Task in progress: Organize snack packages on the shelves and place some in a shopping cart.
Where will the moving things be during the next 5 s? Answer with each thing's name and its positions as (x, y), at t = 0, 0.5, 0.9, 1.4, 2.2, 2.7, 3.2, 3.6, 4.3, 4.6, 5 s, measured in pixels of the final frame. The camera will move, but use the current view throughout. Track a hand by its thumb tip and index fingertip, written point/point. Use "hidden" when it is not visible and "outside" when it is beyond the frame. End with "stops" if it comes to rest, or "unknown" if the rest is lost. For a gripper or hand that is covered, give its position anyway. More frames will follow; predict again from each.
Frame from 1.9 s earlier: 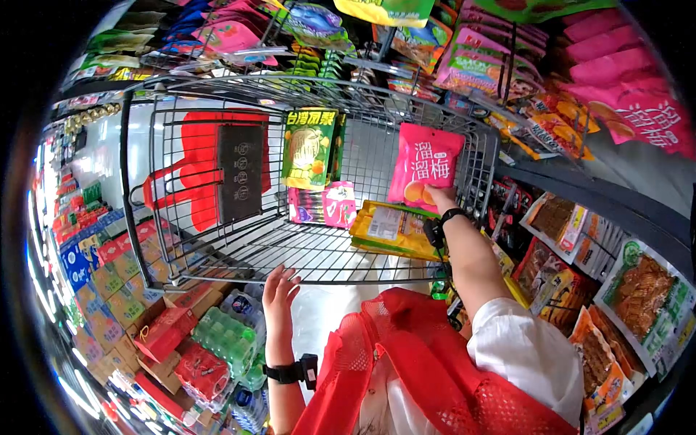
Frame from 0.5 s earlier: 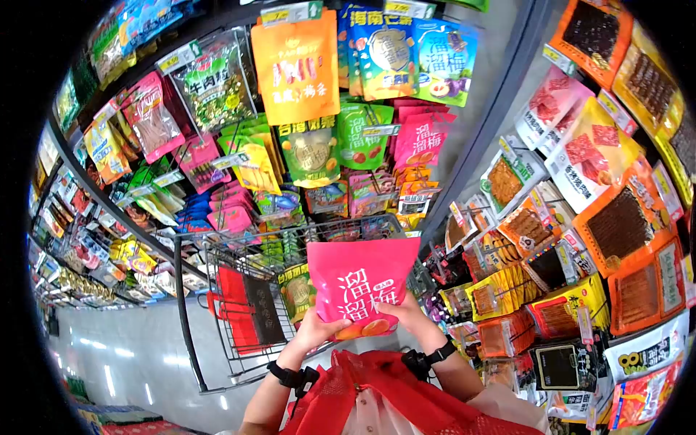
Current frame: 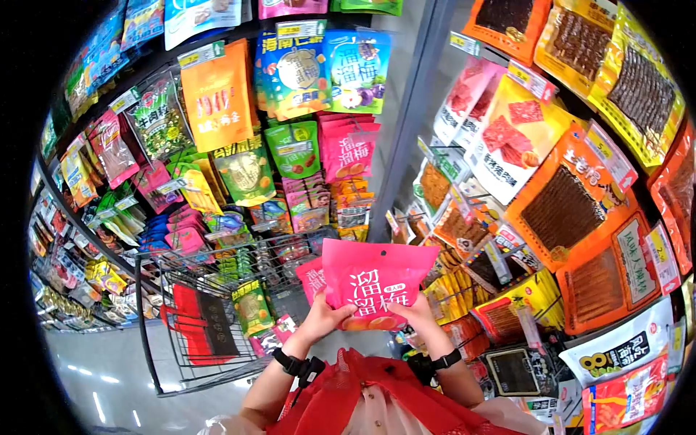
pink plum snack bag: (375, 285) (356, 270) (283, 268) (273, 269) (283, 260) (279, 273) (281, 263) (282, 253) (375, 200) (377, 180) (375, 152)
green plum snack bag: (294, 150) (294, 150) (294, 150) (294, 150) (302, 176) (308, 184) (304, 175) (308, 153) stops
left hand: (354, 303)/(353, 293) (345, 285)/(344, 278) (277, 281)/(272, 276) (268, 279)/(265, 276) (279, 269)/(276, 268) (277, 283)/(275, 281) (278, 274)/(275, 272) (277, 264)/(272, 258) (358, 146)/(349, 130) (365, 123)/(364, 122) (366, 120)/(371, 121)
right hand: (388, 303)/(388, 288) (392, 263)/(387, 252) (312, 164)/(325, 152) (318, 140)/(315, 141) (306, 151)/(312, 141) (309, 141)/(314, 132) (320, 148)/(315, 149) (336, 167)/(330, 165) (386, 197)/(390, 192) (389, 174)/(394, 168) (387, 144)/(390, 141)

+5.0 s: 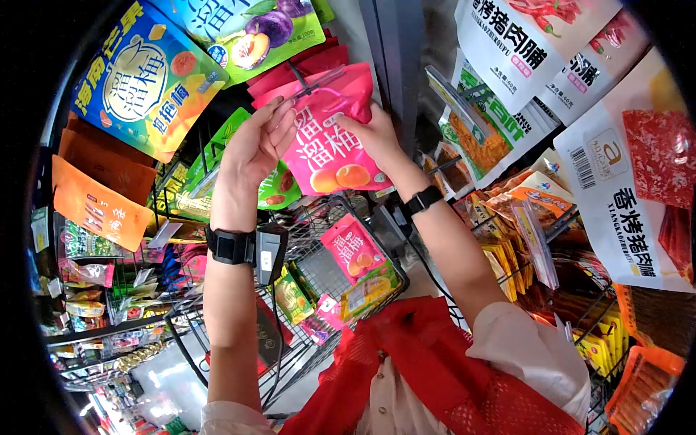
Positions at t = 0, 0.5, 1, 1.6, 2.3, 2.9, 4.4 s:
pink plum snack bag: (326, 133) (327, 148) (328, 145) (319, 106) stops
pink plum snack bag: (353, 248) (353, 248) (353, 248) (353, 248) (353, 248) (355, 269) (297, 346)
left hand: (269, 101)/(281, 94) (278, 117)/(283, 109) (287, 142)/(276, 131) (285, 313)/(279, 306) (268, 389)/(266, 384) (291, 371)/(290, 367) (282, 385)/(277, 371)
right hand: (338, 116)/(345, 99) (337, 119)/(340, 108) (333, 116)/(335, 110) (349, 201)/(370, 182) (368, 329)/(373, 320) (357, 282)/(369, 277) (303, 373)/(300, 362)

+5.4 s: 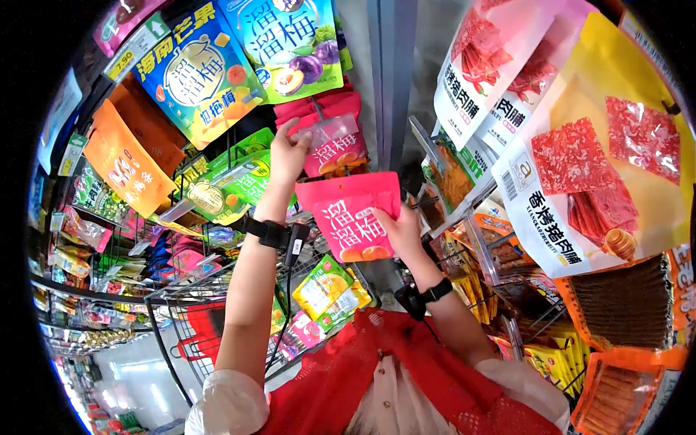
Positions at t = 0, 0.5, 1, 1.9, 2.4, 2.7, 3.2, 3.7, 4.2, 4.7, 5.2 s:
pink plum snack bag: (353, 216) (355, 195) (347, 203) (343, 140) (336, 145) (333, 148) (335, 171) stops
dried mango bag: (343, 333) (343, 333) (343, 333) (343, 333) (343, 333) (343, 333) (343, 333) (343, 333) (333, 338) (328, 335) (253, 348)
left hand: (311, 133)/(297, 117) (303, 109)/(312, 109) (299, 95)/(311, 93) (308, 108)/(319, 105) (303, 117)/(311, 115) (297, 134)/(311, 135) (281, 281)/(289, 280) (262, 330)/(268, 328) (248, 355)/(253, 353) (241, 346)/(246, 345) (246, 361)/(236, 344)
right hand: (375, 207)/(380, 202) (378, 181)/(384, 181) (369, 195)/(375, 196) (355, 119)/(366, 120) (351, 124)/(356, 120) (352, 131)/(362, 131) (339, 235)/(359, 222) (335, 301)/(338, 297) (332, 333)/(344, 322) (339, 329)/(342, 328) (253, 354)/(254, 353)

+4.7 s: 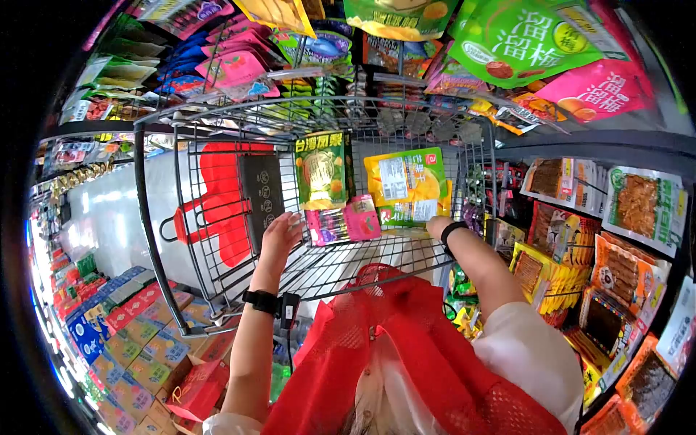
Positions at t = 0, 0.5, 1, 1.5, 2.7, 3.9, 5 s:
dried mango bag: (405, 226) (365, 254) (388, 359) (362, 317) (306, 223) (219, 231) (346, 88)
wire shopping cart: (321, 201) (321, 201) (321, 201) (321, 201) (278, 200) (207, 201) (189, 199)
left hand: (288, 216)/(294, 214) (341, 276)/(343, 242) (351, 411)/(355, 389) (346, 381)/(343, 364) (128, 232)/(112, 210) (106, 200)/(105, 189) unknown
right hand: (431, 228)/(432, 227) (384, 276)/(385, 275) (475, 416)/(507, 369) (392, 391)/(399, 363) (297, 280)/(307, 260) (199, 284)/(208, 270) (345, 176)/(358, 151)

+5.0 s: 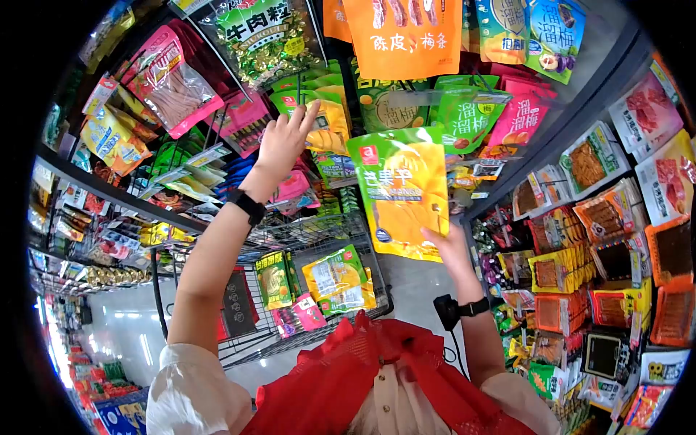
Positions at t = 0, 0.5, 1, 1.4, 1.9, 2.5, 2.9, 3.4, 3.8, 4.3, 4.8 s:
dried mango bag: (402, 194) (338, 172) (324, 168) (319, 169) (326, 138) (297, 143) stops
dried mango bag: (334, 273) (334, 273) (334, 273) (334, 273) (334, 273) (334, 273) (334, 273) (333, 272) (324, 267) (287, 264) (287, 311)
left hand: (295, 132)/(315, 98) (299, 107)/(300, 98) (301, 105)/(302, 96) (300, 102)/(300, 95) (298, 139)/(309, 118) (300, 289)/(302, 277) (308, 299)/(310, 293) (338, 286)/(340, 275) (317, 274)/(320, 265) (278, 276)/(281, 271) (262, 320)/(273, 314)
right hand: (425, 229)/(425, 219) (368, 199)/(365, 192) (348, 186)/(346, 178) (343, 188)/(339, 180) (344, 165)/(350, 166) (383, 279)/(384, 272) (371, 310)/(373, 286) (375, 305)/(378, 284) (376, 303)/(379, 284) (367, 307)/(373, 289) (336, 327)/(320, 313)

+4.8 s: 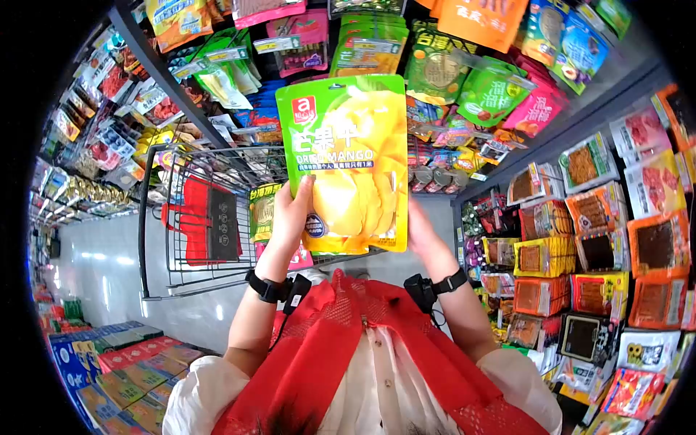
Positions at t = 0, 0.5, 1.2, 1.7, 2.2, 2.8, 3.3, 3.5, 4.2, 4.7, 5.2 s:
dried mango bag: (370, 54) (370, 54) (370, 54) (370, 54) (379, 51) (377, 57) (384, 61) (381, 60) (384, 55) (407, 36) (407, 36)
dried mango bag: (346, 165) (376, 166) (359, 135) (410, 118) (451, 130) (432, 131) (418, 125) (425, 129) (428, 131) (426, 101) (404, 68)
left hand: (308, 176)/(318, 176) (320, 167)/(342, 168) (330, 158)/(328, 158) (352, 81)/(349, 64) (364, 28)/(366, 29) (359, 29)/(362, 31) (360, 37)/(361, 42) (358, 36)/(360, 40) (362, 38)/(359, 37) (381, 39)/(396, 23) (409, 19)/(408, 16)
right hand: (400, 188)/(375, 182) (424, 190)/(408, 185) (373, 159)/(381, 149) (439, 130)/(437, 126) (478, 140)/(475, 137) (459, 140)/(456, 137) (444, 134)/(441, 131) (450, 136)/(447, 133) (454, 140)/(451, 137) (451, 110)/(449, 111) (432, 82)/(431, 85)

